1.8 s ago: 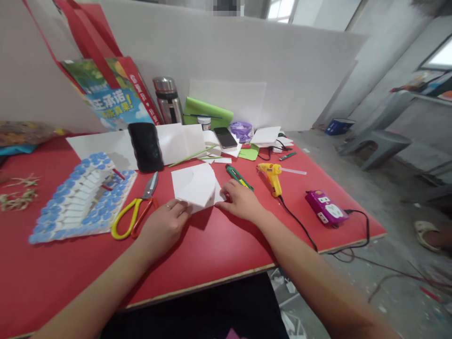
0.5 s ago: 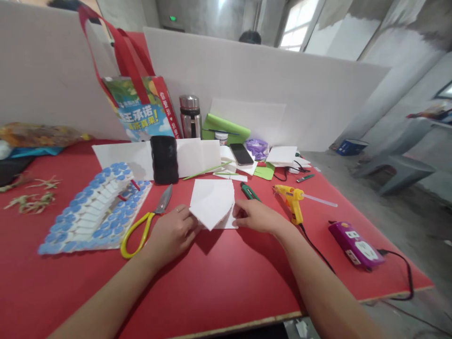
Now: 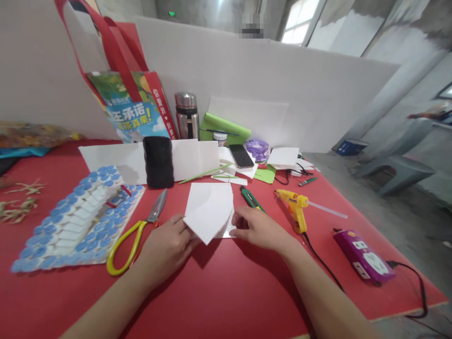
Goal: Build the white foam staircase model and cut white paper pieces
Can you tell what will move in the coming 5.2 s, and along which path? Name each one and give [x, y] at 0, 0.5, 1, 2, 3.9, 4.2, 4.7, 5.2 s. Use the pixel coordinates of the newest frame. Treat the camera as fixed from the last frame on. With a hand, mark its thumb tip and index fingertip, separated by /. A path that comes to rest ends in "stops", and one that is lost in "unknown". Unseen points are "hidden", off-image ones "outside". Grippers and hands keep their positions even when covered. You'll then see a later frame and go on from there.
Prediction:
white foam staircase model: [210, 211] [210, 210] [208, 211] [208, 212] [234, 253] [212, 181] [213, 202] [209, 216]
left hand: [199, 233]/[199, 233] [196, 234]/[195, 238] [180, 222]/[179, 230] [165, 213]/[163, 209] [199, 216]/[203, 216] [191, 210]/[192, 199] [182, 194]/[197, 194] [181, 200]/[191, 197]
right hand: [233, 233]/[237, 227] [232, 236]/[235, 226] [231, 235]/[236, 227] [231, 235]/[237, 229] [247, 202]/[241, 205] [264, 177]/[243, 188] [239, 206]/[233, 199] [238, 207]/[231, 198]

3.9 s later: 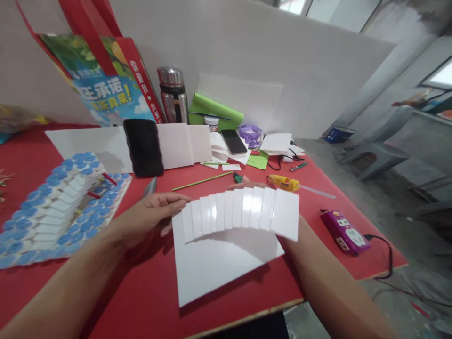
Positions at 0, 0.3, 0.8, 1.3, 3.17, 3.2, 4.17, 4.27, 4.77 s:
white foam staircase model: [227, 237] [204, 168] [206, 189] [202, 203] [203, 208] [204, 207] [213, 205] [211, 205] [219, 185]
long green stick: [203, 181] [203, 181] [203, 181] [203, 181] [203, 181] [203, 181] [203, 181] [203, 181] [186, 181]
left hand: [191, 204]/[195, 203] [182, 198]/[182, 187] [171, 182]/[188, 182] [171, 188]/[182, 185] unknown
right hand: [240, 188]/[234, 191] [257, 162]/[235, 174] [232, 192]/[225, 186] [230, 194]/[224, 185] [228, 198]/[223, 194] [228, 198]/[223, 195] [234, 212]/[231, 200] [232, 211]/[233, 203] [237, 205]/[232, 199]

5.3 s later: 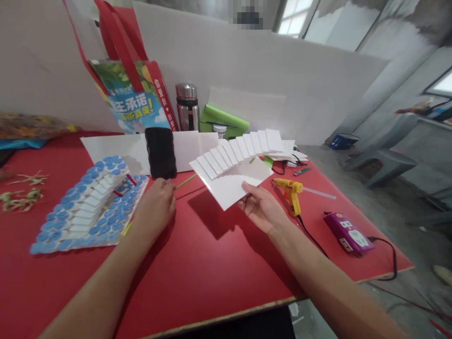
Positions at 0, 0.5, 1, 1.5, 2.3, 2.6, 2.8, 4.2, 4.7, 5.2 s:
white foam staircase model: [233, 169] [210, 191] [206, 192] [206, 192] [210, 191] [210, 189] [209, 190] [213, 192] stops
long green stick: [185, 181] [129, 140] [169, 165] [176, 182] [175, 186] stops
short green stick: [222, 167] [222, 167] [222, 167] [215, 166] [261, 197] [246, 199] [243, 199] [228, 207] [232, 210] [253, 200]
left hand: [176, 193]/[179, 196] [160, 182]/[160, 185] [154, 189]/[161, 190] [176, 189]/[178, 185] [225, 224]/[220, 212] [229, 215]/[219, 205] [226, 216]/[219, 206] [218, 209]/[220, 212] stops
right hand: [241, 184]/[243, 184] [204, 204]/[203, 206] [269, 166]/[259, 164] [222, 167]/[218, 169] [262, 199]/[260, 199] [248, 202]/[242, 200] [246, 204]/[240, 204] [229, 213]/[223, 215] [231, 215]/[228, 218] [249, 203]/[250, 207]

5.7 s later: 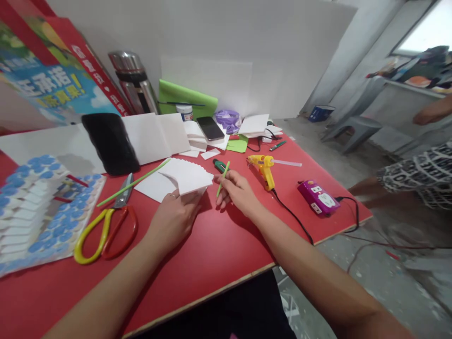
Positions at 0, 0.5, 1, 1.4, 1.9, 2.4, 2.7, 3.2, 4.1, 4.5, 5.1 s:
short green stick: [223, 178] [214, 166] [213, 170] [212, 169] [210, 170] [209, 170] [209, 170] [209, 170] [208, 170] [211, 168] [141, 213]
left hand: [198, 203]/[208, 195] [187, 209]/[201, 195] [185, 213]/[194, 201] [179, 223]/[189, 210] [184, 219]/[189, 215] [184, 219]/[188, 218] [185, 218]/[189, 216] [186, 218]/[188, 216] [183, 211]/[183, 214] [181, 210]/[183, 213] [166, 219]/[178, 206]
right hand: [217, 178]/[220, 182] [211, 169]/[214, 172] [211, 174]/[212, 177] [211, 175]/[212, 177] [210, 175]/[214, 179] [209, 175]/[214, 179] [210, 175]/[214, 179] [210, 175]/[213, 179] [210, 176]/[212, 180] [211, 173]/[215, 177] [173, 235]/[168, 232]

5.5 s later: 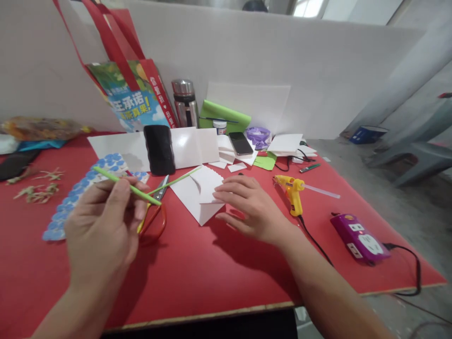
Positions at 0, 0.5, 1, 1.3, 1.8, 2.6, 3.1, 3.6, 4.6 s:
white foam staircase model: [201, 191] [199, 192] [201, 191] [202, 192] [203, 192] [207, 179] [222, 176] [221, 170] [224, 187]
short green stick: [127, 186] [138, 185] [166, 171] [168, 174] [160, 175] stops
left hand: [136, 180]/[138, 187] [143, 177]/[144, 183] [164, 172]/[168, 175] [165, 174]/[167, 175] [187, 212]/[188, 204] [192, 199]/[193, 194] [205, 200]/[211, 193] [199, 205]/[212, 200] [215, 217]/[221, 211]
right hand: [219, 213]/[213, 202] [224, 200]/[214, 199] [226, 198]/[217, 196] [222, 204]/[217, 195] [236, 195]/[229, 172] [248, 167]/[250, 168] [245, 168]/[243, 185] [251, 170]/[242, 187] [253, 184]/[241, 195]

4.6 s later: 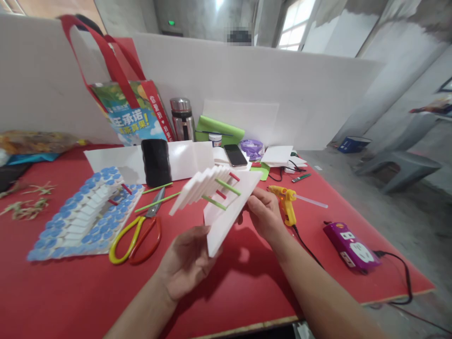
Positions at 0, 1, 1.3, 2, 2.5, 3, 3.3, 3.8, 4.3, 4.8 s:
white foam staircase model: [220, 200] [227, 206] [218, 228] [202, 201] [215, 186] [221, 176] [221, 176] [223, 175] [226, 173] [229, 171]
left hand: [212, 230]/[218, 224] [162, 199]/[170, 193] [198, 196]/[202, 196] [178, 190]/[184, 187] [184, 195]/[190, 194] [204, 209]/[198, 214] [199, 206]/[197, 216] [199, 207]/[197, 213] [191, 197]/[189, 203] [187, 197]/[182, 202]
right hand: [248, 197]/[237, 208] [248, 180]/[250, 186] [230, 194]/[232, 199] [236, 187]/[239, 199] [229, 193]/[229, 200] [234, 188]/[234, 192] [233, 188]/[235, 193] [235, 187]/[236, 192] [238, 186]/[238, 189] [240, 184]/[241, 190]

